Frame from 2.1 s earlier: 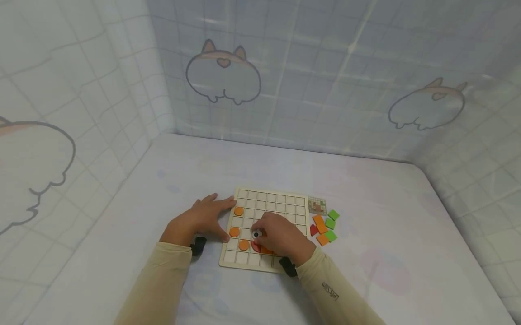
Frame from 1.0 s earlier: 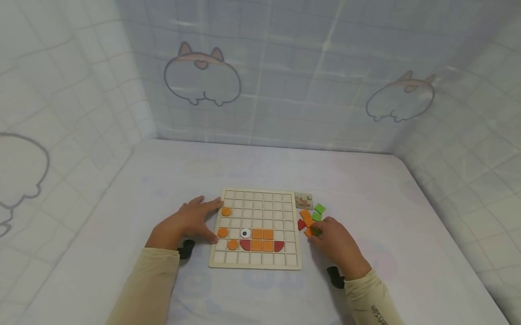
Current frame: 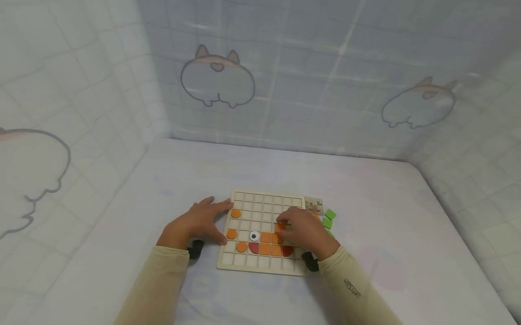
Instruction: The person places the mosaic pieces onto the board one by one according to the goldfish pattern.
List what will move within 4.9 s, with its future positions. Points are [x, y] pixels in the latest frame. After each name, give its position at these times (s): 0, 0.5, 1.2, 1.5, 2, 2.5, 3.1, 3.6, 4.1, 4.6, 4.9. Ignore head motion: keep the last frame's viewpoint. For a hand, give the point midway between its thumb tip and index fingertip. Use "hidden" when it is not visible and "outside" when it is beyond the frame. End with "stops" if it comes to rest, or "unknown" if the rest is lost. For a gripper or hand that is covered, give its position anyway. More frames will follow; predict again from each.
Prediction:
orange square tile: [318, 226] [318, 226] [318, 226] [318, 226] [319, 227] [321, 226] [275, 224] [266, 225] stops
right hand: [273, 230] [269, 230] [300, 217] [309, 226] [313, 232] [315, 233] [269, 228] [256, 230] [260, 226] [296, 219] [307, 218]

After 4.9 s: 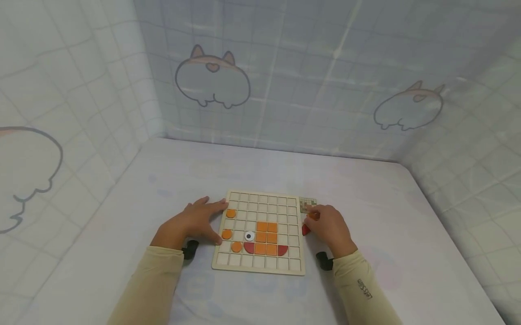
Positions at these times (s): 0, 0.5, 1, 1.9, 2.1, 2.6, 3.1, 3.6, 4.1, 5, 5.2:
orange square tile: [313, 217] [313, 217] [309, 221] [312, 218] [312, 218] [313, 223] [287, 218] [252, 225] stops
right hand: [302, 218] [306, 219] [305, 223] [302, 224] [302, 226] [304, 229] [277, 222] [241, 231] [240, 229] [301, 231] [300, 232]

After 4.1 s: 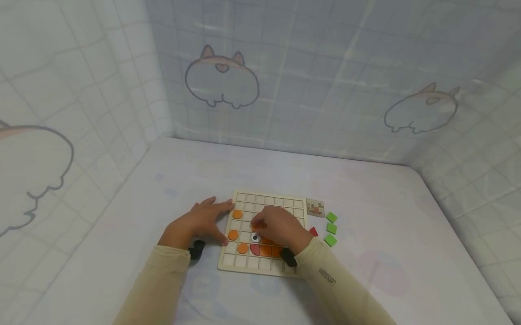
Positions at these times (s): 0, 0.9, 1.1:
right hand: [246, 231] [308, 234] [307, 235]

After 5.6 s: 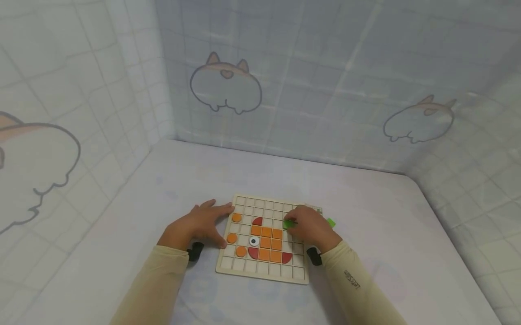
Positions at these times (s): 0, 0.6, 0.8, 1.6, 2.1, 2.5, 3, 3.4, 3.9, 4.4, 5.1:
green square tile: hidden hidden hidden [327, 236] [308, 229] [298, 227] stops
green square tile: [331, 223] [331, 223] [331, 223] [331, 223] hidden hidden hidden [331, 224] [330, 223] [326, 219] [288, 217]
right hand: [280, 228] [287, 229] [299, 230] [320, 239] [300, 232] [291, 230] [291, 230] [317, 224] [324, 227] [320, 222] [282, 221]

